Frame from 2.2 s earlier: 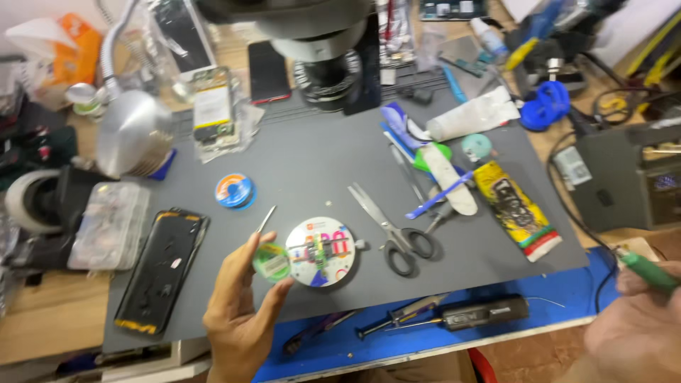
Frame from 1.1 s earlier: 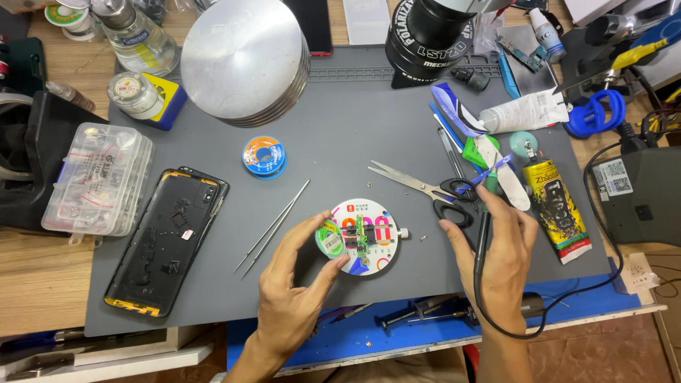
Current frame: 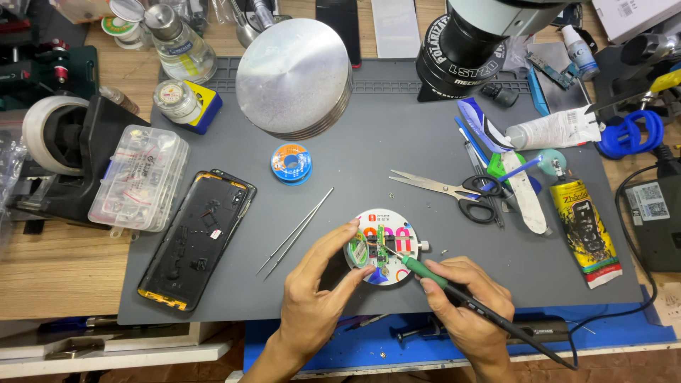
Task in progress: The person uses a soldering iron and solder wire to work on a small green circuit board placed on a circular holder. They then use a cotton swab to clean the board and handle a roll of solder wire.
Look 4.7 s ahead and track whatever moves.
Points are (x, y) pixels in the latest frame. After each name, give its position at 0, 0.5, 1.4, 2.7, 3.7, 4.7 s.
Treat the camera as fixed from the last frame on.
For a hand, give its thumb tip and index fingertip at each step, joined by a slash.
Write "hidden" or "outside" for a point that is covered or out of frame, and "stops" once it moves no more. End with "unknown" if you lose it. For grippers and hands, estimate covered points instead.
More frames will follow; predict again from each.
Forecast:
green-handled soldering iron: (445, 285) (457, 287) (460, 276) (446, 290) (442, 290) (439, 290)
right hand: (426, 279)/(431, 264) (437, 278)/(437, 267) (439, 271)/(442, 247) (424, 279)/(428, 267) (422, 279)/(425, 268) (418, 279)/(421, 270)

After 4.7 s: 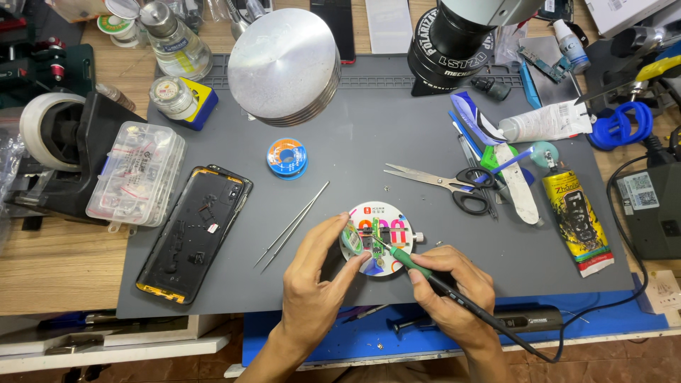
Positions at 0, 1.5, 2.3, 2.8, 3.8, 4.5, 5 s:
green-handled soldering iron: (432, 280) (432, 276) (434, 279) (455, 278) (437, 281) (443, 281) (437, 281)
right hand: (412, 270)/(414, 261) (414, 269)/(416, 259) (414, 272)/(417, 261) (435, 272)/(436, 260) (418, 273)/(420, 263) (424, 271)/(427, 263) (419, 272)/(421, 263)

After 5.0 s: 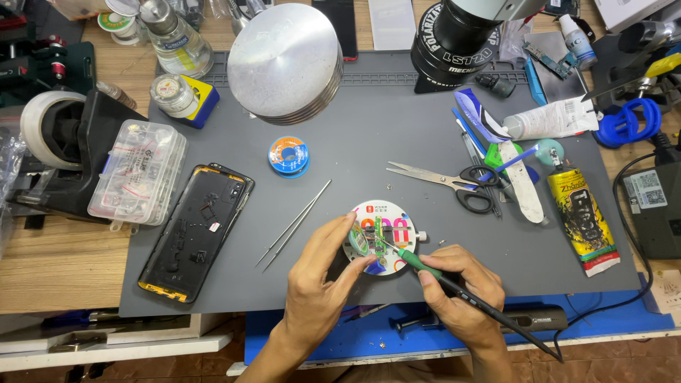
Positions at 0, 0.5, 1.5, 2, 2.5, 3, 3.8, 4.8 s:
green-handled soldering iron: (441, 280) (448, 276) (441, 280) (440, 280) (447, 279) (447, 279) (440, 280) (439, 261)
small green solder wick spool: (359, 239) (351, 236) (360, 243) (363, 246) (360, 245) (359, 242) (357, 240) (333, 234)
left hand: (371, 257)/(353, 217) (365, 253)/(342, 213) (373, 261)/(353, 221) (376, 266)/(356, 222) (374, 264)/(352, 222) (372, 260)/(353, 218) (371, 258)/(352, 216) (345, 255)/(326, 211)
right hand: (423, 271)/(424, 262) (431, 269)/(432, 258) (423, 269)/(423, 260) (422, 269)/(423, 262) (427, 270)/(428, 261) (429, 269)/(430, 262) (420, 269)/(421, 262) (386, 278)/(420, 247)

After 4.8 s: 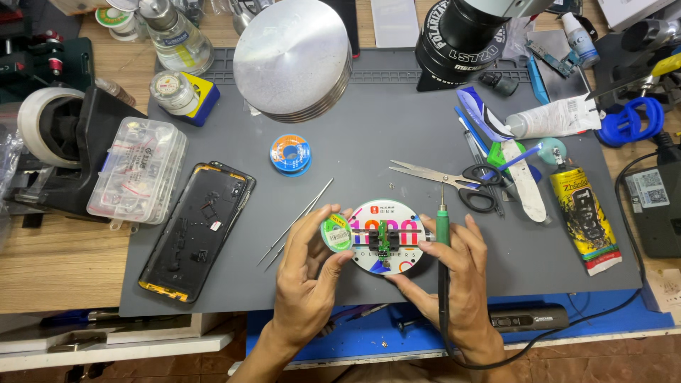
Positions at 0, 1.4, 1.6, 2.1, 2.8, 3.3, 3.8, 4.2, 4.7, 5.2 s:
green-handled soldering iron: (443, 261) (448, 253) (441, 255) (433, 247) (466, 258) (452, 267) (446, 266) stops
small green solder wick spool: (336, 233) (338, 237) (339, 232) (334, 230) (322, 228) stops
round white holder with green circuit board: (385, 237) (388, 240) (384, 238) (381, 237) (371, 243) stops
left hand: (348, 255)/(329, 210) (347, 258)/(330, 213) (349, 251)/(335, 209) (346, 244)/(326, 209) (331, 242)/(309, 206) stops
right hand: (388, 277)/(424, 246) (390, 284)/(428, 234) (388, 280)/(420, 230) (396, 277)/(411, 221) (455, 268)/(445, 223) (417, 258)/(418, 246) (415, 256)/(413, 250) stops

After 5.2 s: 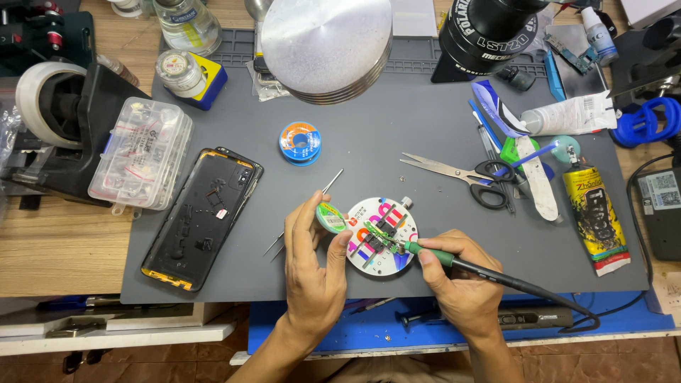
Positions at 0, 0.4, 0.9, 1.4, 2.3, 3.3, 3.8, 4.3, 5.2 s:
green-handled soldering iron: (454, 262) (454, 263) (454, 261) (447, 256) (447, 262) (447, 264) (447, 263) (444, 262) (486, 277)
small green solder wick spool: (331, 218) (331, 217) (332, 217) (331, 217) (321, 233) (324, 235) (326, 234) (342, 226) (372, 246)
left hand: (342, 232)/(318, 195) (342, 232)/(318, 195) (343, 233)/(319, 194) (343, 232)/(322, 193) (331, 255)/(307, 208) (333, 260)/(311, 210) (333, 259)/(314, 210) (349, 248)/(334, 203) (385, 264)/(366, 225)
right hand: (424, 252)/(421, 245) (423, 252)/(420, 247) (422, 251)/(420, 244) (389, 285)/(430, 221) (397, 274)/(439, 238) (397, 275)/(440, 240) (397, 273)/(439, 241) (389, 275)/(436, 236) (464, 267)/(460, 246)

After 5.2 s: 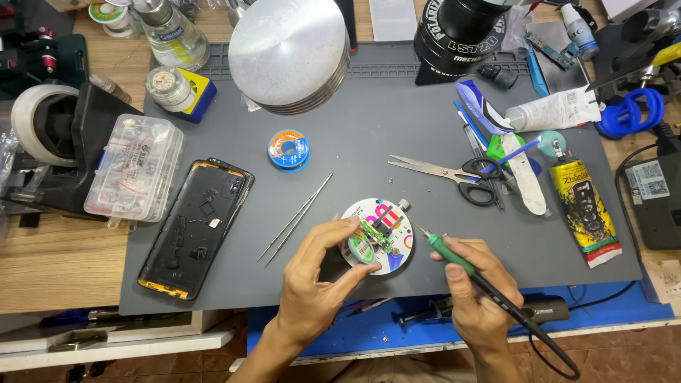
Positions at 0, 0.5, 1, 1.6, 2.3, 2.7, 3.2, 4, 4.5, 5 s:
green-handled soldering iron: (475, 273) (450, 279) (445, 280) (448, 275) (450, 272) (449, 270) (449, 271) (449, 272) (457, 267) (437, 257)
small green solder wick spool: (361, 248) (364, 248) (365, 248) (366, 247) (366, 248) (366, 247) (365, 247) (364, 247) (353, 239) (333, 224)
left hand: (375, 265)/(354, 227) (382, 264)/(358, 234) (382, 263)/(357, 231) (382, 262)/(360, 226) (379, 262)/(361, 225) (378, 261)/(362, 224) (378, 261)/(362, 224) (378, 261)/(362, 224) (367, 254)/(345, 215) (346, 242)/(328, 204)
right hand: (452, 265)/(448, 244) (426, 266)/(424, 258) (421, 267)/(420, 258) (423, 264)/(421, 254) (424, 262)/(419, 253) (424, 262)/(418, 252) (423, 263)/(419, 252) (422, 264)/(418, 253) (432, 262)/(425, 246) (373, 284)/(424, 230)

